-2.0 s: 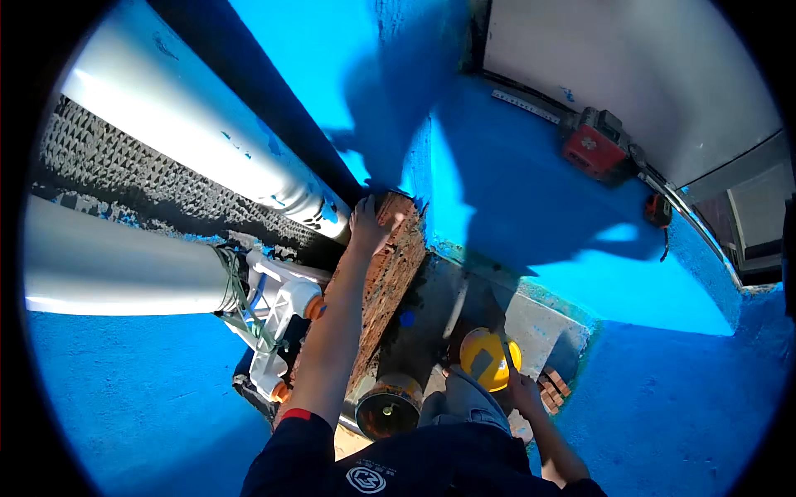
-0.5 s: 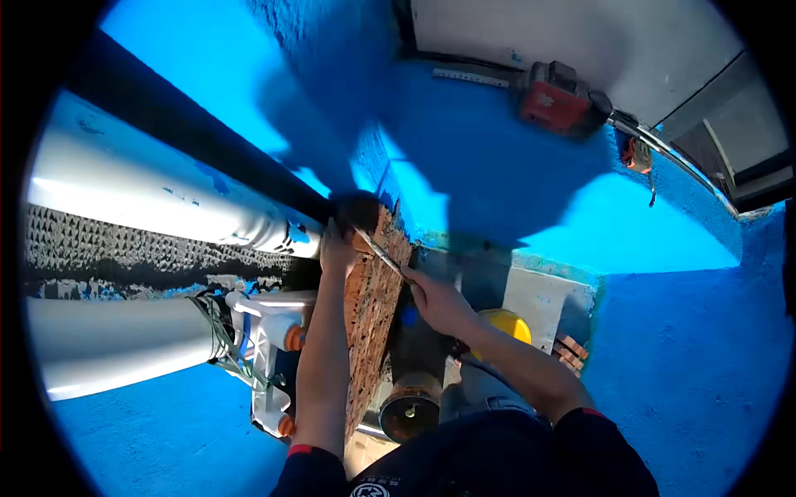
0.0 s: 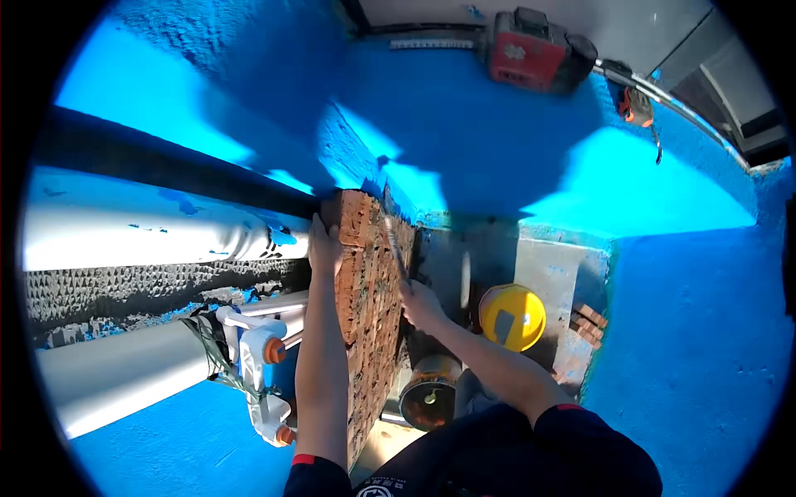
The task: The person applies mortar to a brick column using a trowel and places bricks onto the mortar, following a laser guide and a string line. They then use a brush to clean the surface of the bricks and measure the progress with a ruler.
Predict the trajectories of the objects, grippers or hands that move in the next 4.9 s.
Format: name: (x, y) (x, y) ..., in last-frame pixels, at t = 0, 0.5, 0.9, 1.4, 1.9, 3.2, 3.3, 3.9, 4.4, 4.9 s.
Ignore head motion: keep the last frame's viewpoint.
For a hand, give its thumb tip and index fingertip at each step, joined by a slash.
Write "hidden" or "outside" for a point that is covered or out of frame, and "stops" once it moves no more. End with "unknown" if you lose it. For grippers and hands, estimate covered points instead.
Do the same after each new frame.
narrow all-metal brick trowel: (394, 242) (394, 322) (503, 330) (432, 392) (365, 411) (372, 426) (385, 429) (417, 478) (450, 403) (440, 377)
left hand: (333, 228)/(314, 215) (328, 235)/(307, 221) (447, 397)/(441, 386) (475, 457)/(477, 457) (485, 449)/(489, 447) (512, 439)/(526, 431) (532, 425)/(541, 417) (549, 387)/(558, 374) (545, 399)/(550, 396) (530, 404)/(549, 403)
right hand: (397, 290)/(404, 303) (417, 368)/(419, 371) (507, 356)/(511, 362) (475, 402)/(491, 408) (410, 417)/(427, 412) (412, 400)/(412, 396) (410, 398)/(407, 398) (433, 475)/(427, 469) (459, 410)/(459, 406) (455, 388)/(458, 394)

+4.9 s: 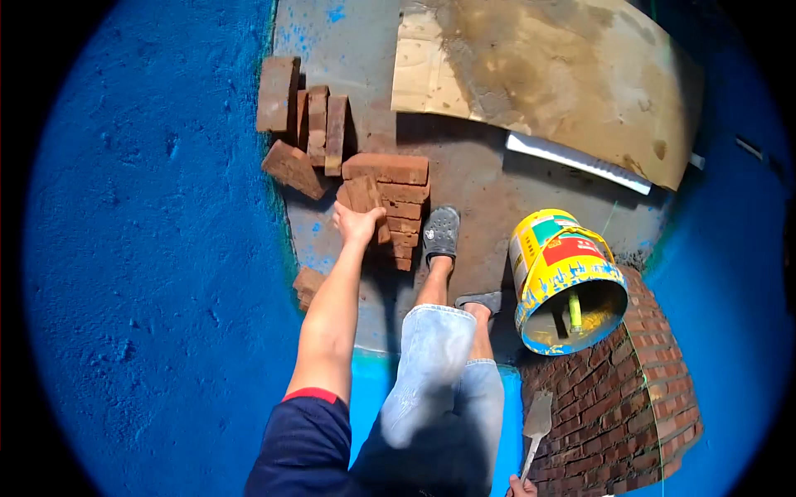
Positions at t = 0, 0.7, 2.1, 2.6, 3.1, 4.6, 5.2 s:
narrow all-metal brick trowel: (535, 440) (538, 429) (528, 495) outside outside (667, 475) (660, 473)
red clay brick: (364, 206) outside (682, 429) (679, 432) (679, 432) (677, 439) (677, 444)
left hand: (379, 211)/(336, 201) outside (672, 432)/(696, 425) (674, 438)/(692, 429) (672, 438)/(693, 429) (660, 454)/(682, 441) (648, 462)/(670, 450)
right hand: (517, 478)/(514, 488) (513, 461)/(509, 461) (569, 496)/(564, 491) outside outside outside/(641, 492) outside/(623, 495)

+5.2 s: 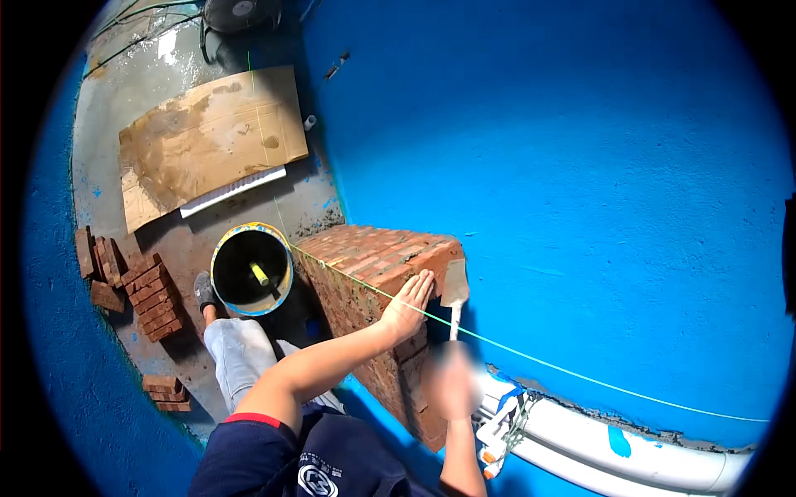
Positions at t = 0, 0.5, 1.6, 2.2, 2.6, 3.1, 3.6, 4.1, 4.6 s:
narrow all-metal brick trowel: (456, 306) (500, 274) (488, 260) (443, 231) (409, 244) (418, 234) (430, 295) (408, 327) (332, 345)
left hand: (421, 311)/(429, 282) (424, 315)/(430, 282) (426, 310)/(433, 280) (427, 315)/(433, 280) (429, 314)/(434, 279) (410, 367)/(423, 354) (236, 348)/(236, 340) (177, 351)/(176, 356) (241, 357)/(238, 345)
right hand: (438, 369)/(446, 357) (499, 336)/(503, 320) (502, 318)/(499, 321) (482, 229)/(499, 237) (455, 230)/(471, 234) (461, 265)/(460, 288) (433, 347)/(428, 351) (418, 365)/(417, 372) (349, 391)/(354, 394)

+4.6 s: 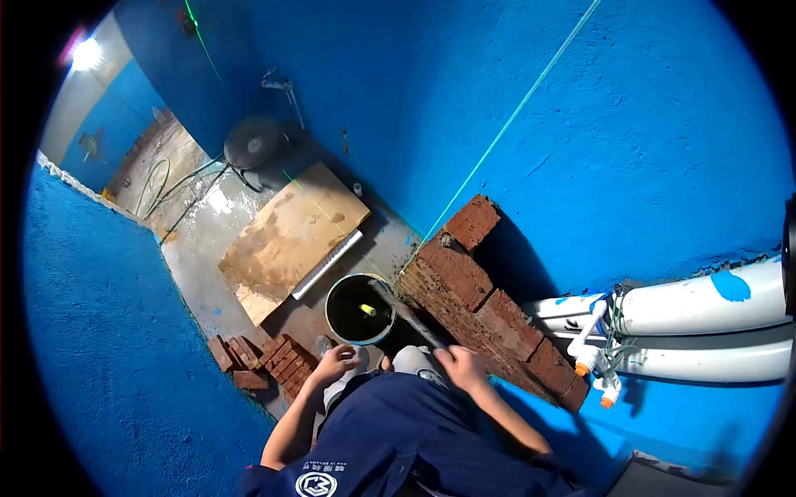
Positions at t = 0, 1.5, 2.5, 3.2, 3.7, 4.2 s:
narrow all-metal brick trowel: (409, 317) (282, 373) (296, 296) hidden hidden (341, 253)
wide trowel with yellow-green handle: (371, 311) (363, 312) (442, 339) (525, 229) (525, 225) (521, 235)
left hand: (348, 358)/(348, 354) (291, 387)/(292, 394) (301, 314)/(296, 322) (446, 220)/(438, 222) (455, 227)/(455, 218) (329, 283)/(326, 278)
right hand: (435, 352)/(446, 358) (368, 324)/(371, 320) (438, 388)/(437, 390) (511, 272)/(526, 258) stops

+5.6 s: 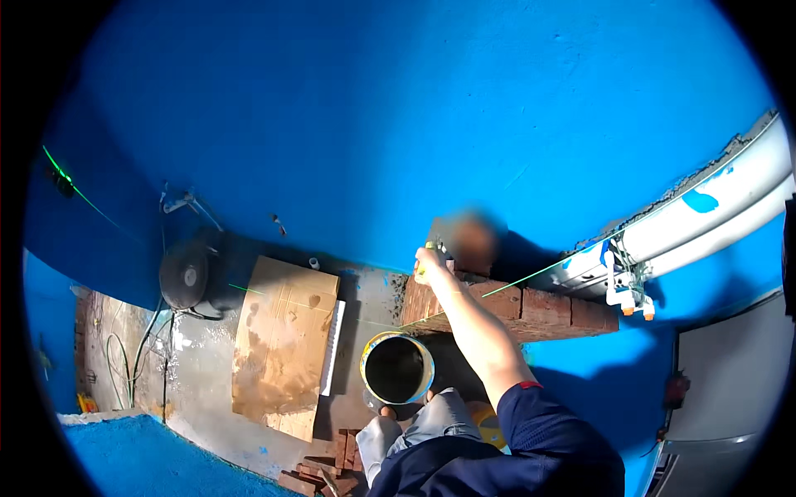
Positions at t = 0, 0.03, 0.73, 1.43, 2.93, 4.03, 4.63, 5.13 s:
narrow all-metal brick trowel: (330, 482) (328, 481) (323, 465) hidden (324, 445) (321, 450) (309, 446) (322, 454)
wide trowel with yellow-green handle: (438, 248) (439, 248) (405, 272) (511, 310) (457, 247) (489, 299) (458, 304) (496, 303)
left hand: (333, 467)/(333, 468) (332, 466)/(332, 467) (329, 454)/(329, 456) (334, 443)/(334, 445) (344, 460)/(345, 463) (336, 464)/(336, 468) (329, 466)/(326, 468) (336, 472)/(337, 476)
right hand: (418, 253)/(422, 255) (417, 254)/(420, 255) (408, 327)/(411, 321) (539, 358)/(546, 351) (468, 263)/(471, 267) (497, 337)/(501, 335) (472, 338)/(474, 339) (503, 351)/(508, 351)

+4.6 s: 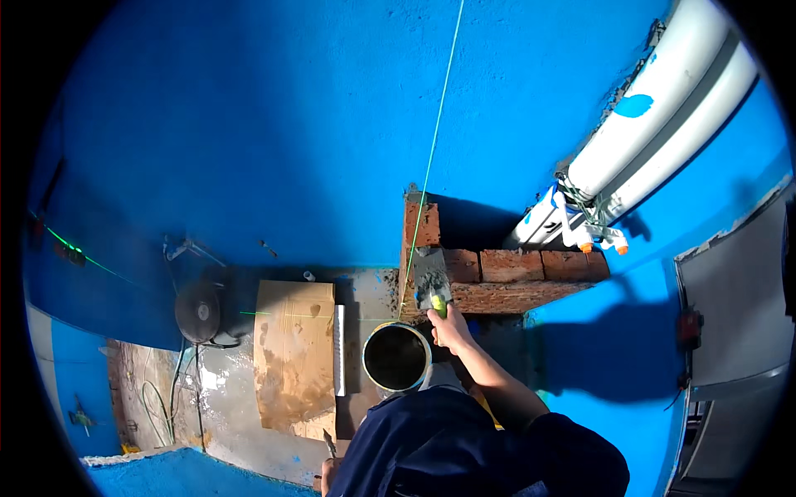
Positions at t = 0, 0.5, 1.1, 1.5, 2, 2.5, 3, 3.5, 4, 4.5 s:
narrow all-metal brick trowel: (331, 447) (344, 453) (360, 428) (379, 392) (409, 395) (415, 361) stops
wide trowel with yellow-green handle: (433, 285) (467, 275) (438, 360) (415, 346) stops
orange and black tape measure: (683, 381) (683, 381) (683, 381) (683, 381) (683, 381) (623, 371) (525, 347) (434, 372) (466, 340) (516, 293)
left hand: (347, 461)/(345, 463) (353, 465)/(355, 470) (361, 439)/(362, 447) (383, 402)/(383, 407) (416, 386)/(416, 391) (402, 369)/(399, 376) (478, 349)/(481, 366) (439, 377)/(440, 374) (326, 375)/(327, 378) (391, 324)/(401, 316)
right hand: (429, 310)/(434, 310) (461, 316)/(468, 316) (441, 380)/(446, 380) (473, 388)/(477, 391) (576, 388)/(573, 391) (688, 377)/(691, 380) (513, 343)/(513, 337) (442, 376)/(433, 367) (531, 339)/(501, 307) (600, 317)/(573, 254)

